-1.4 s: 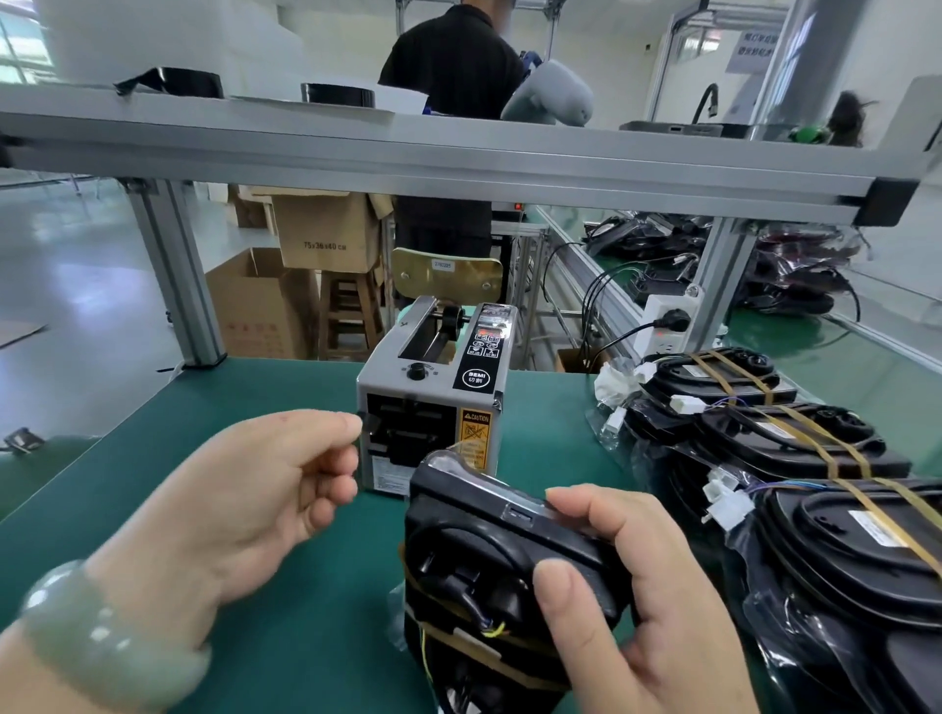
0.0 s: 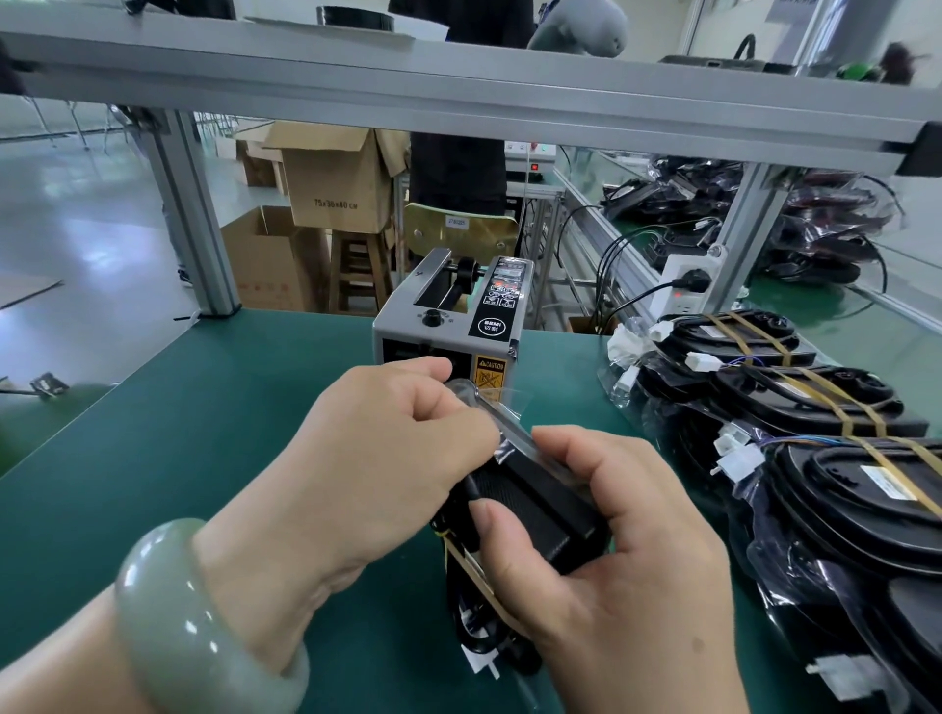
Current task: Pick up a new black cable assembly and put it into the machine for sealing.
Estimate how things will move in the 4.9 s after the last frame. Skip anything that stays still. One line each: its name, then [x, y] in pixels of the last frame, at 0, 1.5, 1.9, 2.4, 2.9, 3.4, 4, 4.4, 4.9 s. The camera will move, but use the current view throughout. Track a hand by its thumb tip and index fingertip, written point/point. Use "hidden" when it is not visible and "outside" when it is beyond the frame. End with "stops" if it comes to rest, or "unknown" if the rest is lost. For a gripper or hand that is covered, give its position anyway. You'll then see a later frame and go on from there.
black rubber-banded cable assembly in clear film: [518, 530] [511, 532] [526, 524] [546, 528] [535, 532] [499, 528] [516, 527] [516, 532] [518, 537]
left hand: [475, 428]/[471, 449] [484, 445]/[459, 481] [504, 371]/[489, 372] [555, 392]/[535, 361] [541, 442]/[567, 417] [468, 435]/[507, 410] [396, 385]/[406, 392] [422, 366]/[419, 381] [411, 371]/[412, 383]
right hand: [475, 512]/[510, 424] [485, 488]/[490, 449] [528, 481]/[534, 447] [519, 521]/[565, 444] [512, 536]/[557, 446] [485, 630]/[495, 495] [500, 541]/[583, 537] [496, 543]/[581, 545] [486, 544]/[565, 541]

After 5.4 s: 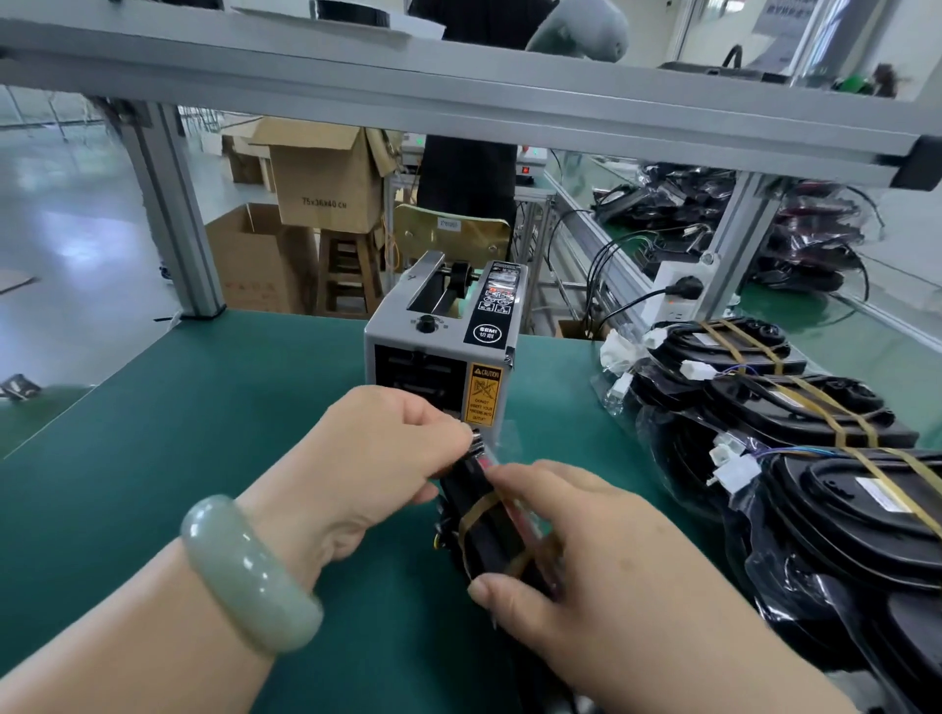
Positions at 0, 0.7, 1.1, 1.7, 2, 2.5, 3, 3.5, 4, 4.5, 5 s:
black rubber-banded cable assembly in clear film: [508, 559] [532, 563] [537, 568] [537, 570] [533, 567] [536, 570] [537, 562] [571, 573] [603, 538] [586, 554] [535, 539]
left hand: [466, 427]/[462, 453] [494, 423]/[488, 447] [500, 429]/[485, 449] [498, 433]/[497, 456] [504, 402]/[503, 430] [515, 415]/[521, 438] [516, 474]/[532, 437] [514, 457]/[522, 440] [535, 491]/[502, 368] [541, 586]/[538, 424] [444, 395]/[458, 354]
right hand: [458, 590]/[469, 432] [498, 533]/[512, 465] [503, 534]/[521, 471] [500, 529]/[480, 442] [498, 532]/[477, 446] [500, 527]/[550, 478] [501, 521]/[544, 464] [585, 685]/[598, 558] [626, 617]/[624, 498] [593, 373]/[595, 423] [594, 614]/[562, 433]

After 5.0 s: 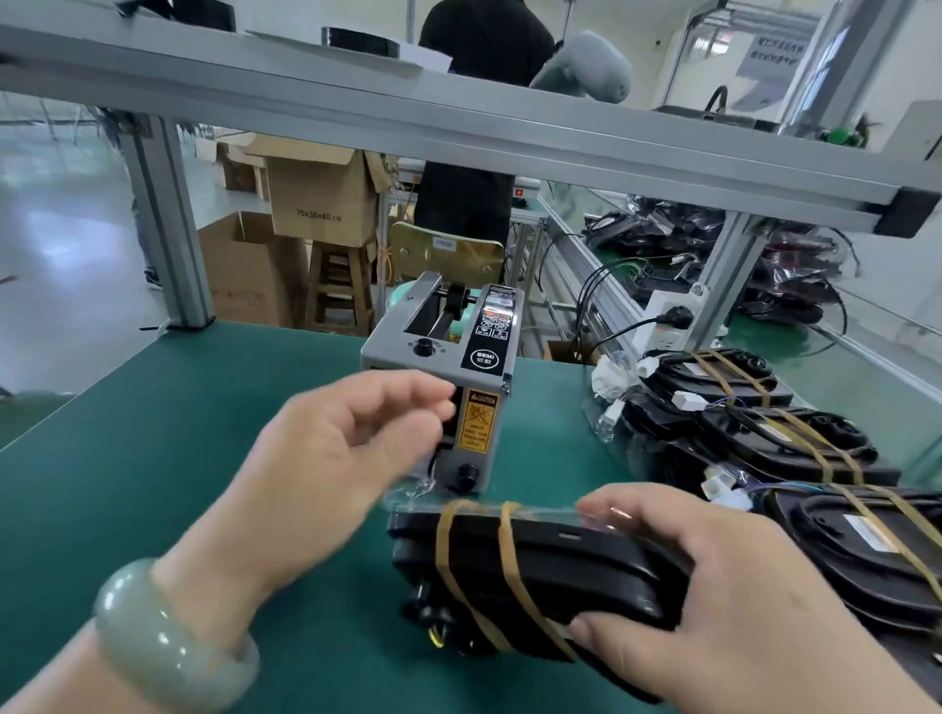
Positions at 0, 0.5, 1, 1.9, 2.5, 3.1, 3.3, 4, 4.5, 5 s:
black rubber-banded cable assembly in clear film: [537, 581] [533, 568] [534, 586] [535, 639] [536, 644] [534, 649] [533, 649] [531, 652] [523, 643] [543, 662]
left hand: [445, 426]/[460, 385] [408, 398]/[410, 416] [402, 398]/[404, 410] [533, 602]/[508, 618] [508, 610]/[519, 621] [523, 622]/[547, 621] [518, 614]/[537, 632] [538, 625]/[531, 618] [496, 535]/[492, 534] [578, 577]/[565, 520]
right hand: [597, 663]/[565, 471] [570, 642]/[550, 475] [564, 651]/[552, 482] outside/[549, 559] outside/[541, 561] outside/[527, 589] outside/[531, 575] [476, 710]/[508, 610] outside/[521, 594] [534, 706]/[555, 560]

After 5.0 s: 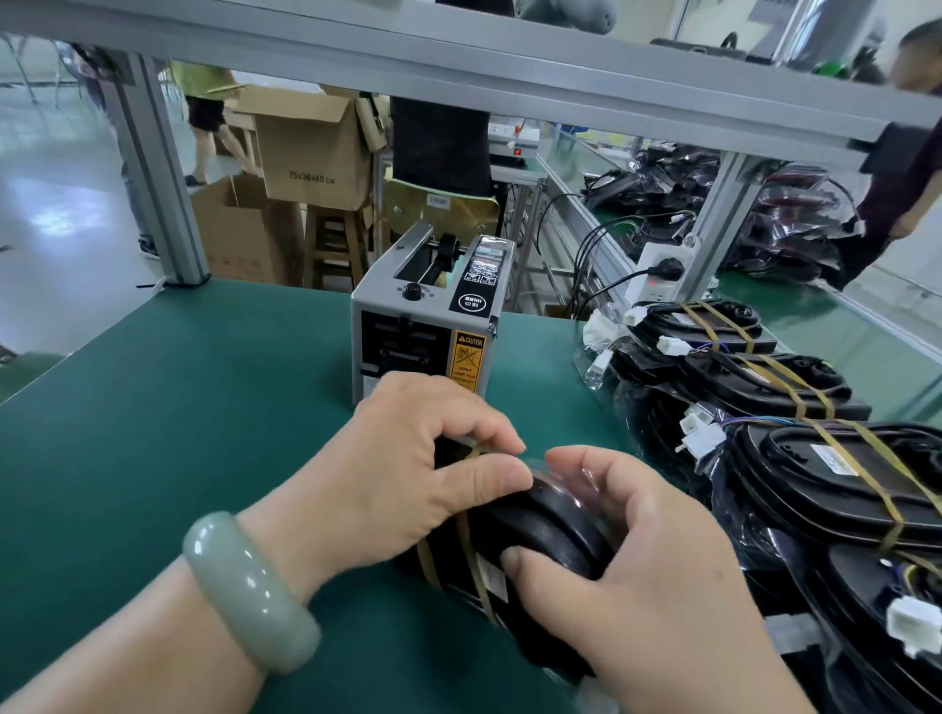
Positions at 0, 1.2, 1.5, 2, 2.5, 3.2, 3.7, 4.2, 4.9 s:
black rubber-banded cable assembly in clear film: [515, 548] [521, 479] [526, 465] [514, 472] [518, 485] [505, 474] [499, 478] [506, 481] [513, 481]
left hand: [547, 472]/[541, 433] [473, 495]/[441, 316] [384, 326]/[400, 324] [394, 344]/[399, 362] [391, 344]/[394, 355] [471, 367]/[466, 391] [478, 390]/[474, 418] [485, 394]/[480, 445] [478, 412]/[485, 454]
right hand: [505, 582]/[530, 466] [521, 503]/[537, 373] [556, 413]/[554, 380] [532, 445]/[537, 391] [525, 453]/[535, 400] [433, 515]/[501, 399] [433, 468]/[514, 381] [448, 457]/[521, 380] [466, 432]/[536, 381]

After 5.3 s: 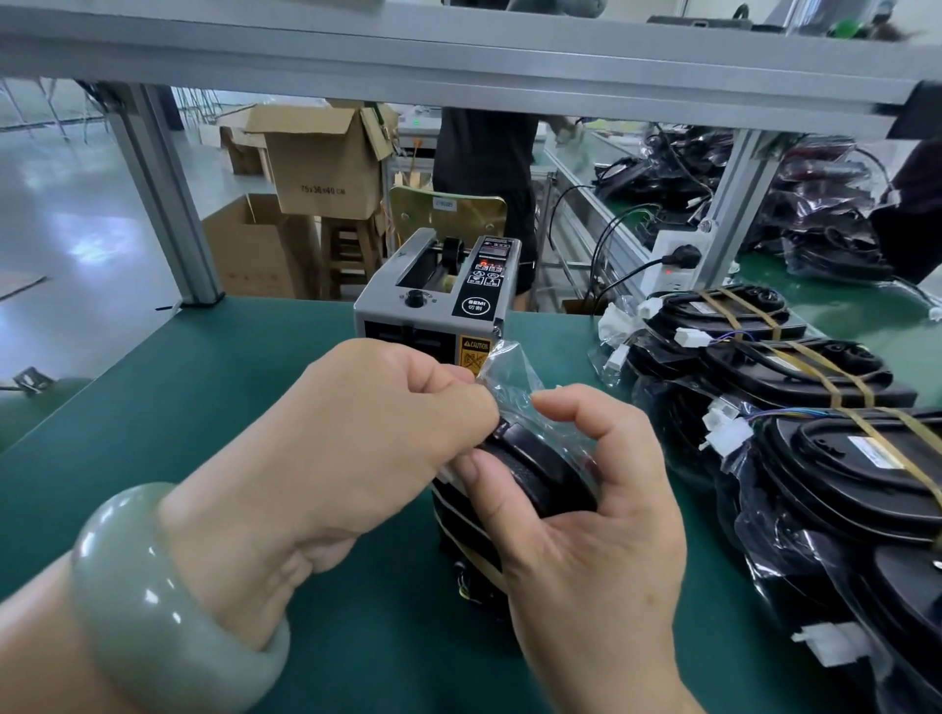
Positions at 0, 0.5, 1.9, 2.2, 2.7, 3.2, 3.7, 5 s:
black rubber-banded cable assembly in clear film: [512, 498] [512, 495] [508, 491] [514, 523] [479, 487] [470, 459] [482, 518] [493, 511]
left hand: [483, 413]/[463, 454] [485, 414]/[479, 441] [460, 400]/[503, 379] [457, 435]/[473, 396] [457, 376]/[485, 350] [388, 394]/[413, 367] [486, 412]/[428, 433] [395, 354]/[400, 366]
right hand: [453, 442]/[531, 384] [457, 448]/[525, 397] [424, 494]/[530, 402] [428, 526]/[553, 412] [390, 522]/[530, 328] [508, 526]/[500, 446] [522, 544]/[510, 460] [501, 552]/[466, 427]

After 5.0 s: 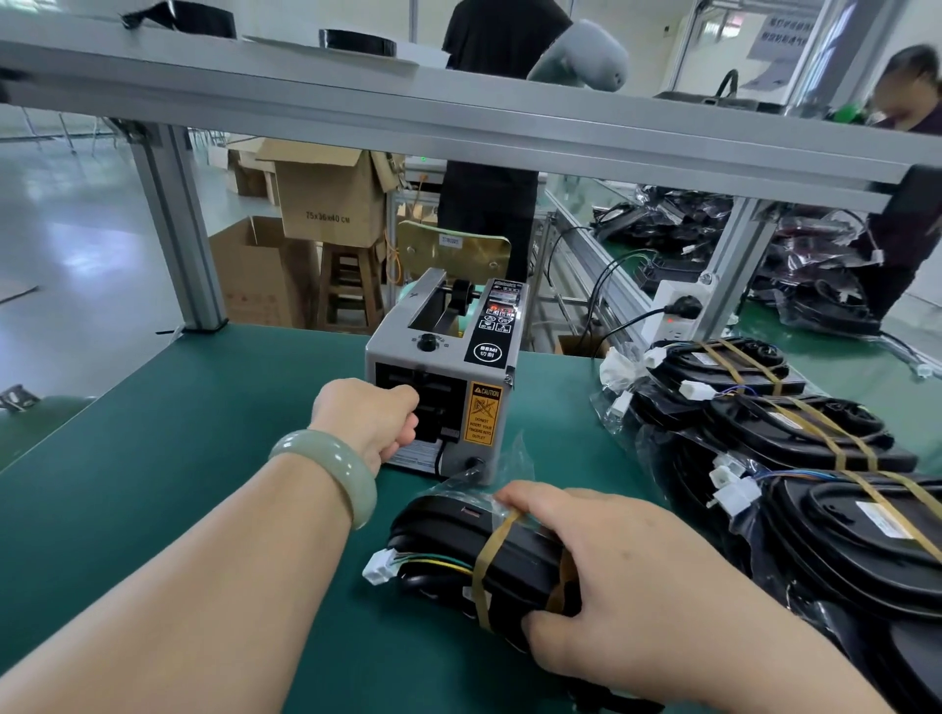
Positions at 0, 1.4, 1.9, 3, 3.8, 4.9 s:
black rubber-banded cable assembly in clear film: [508, 574] [516, 589] [520, 590] [520, 580] [531, 570] [501, 572]
left hand: [403, 395]/[408, 408] [459, 498]/[421, 536] [465, 505]/[428, 525] [477, 458]/[476, 464] [478, 462]/[498, 444] [397, 400]/[401, 414]
right hand: [516, 619]/[481, 482] [466, 607]/[474, 478] [472, 604]/[475, 483] [486, 594]/[516, 460] [547, 680]/[572, 514] outside/[483, 598]

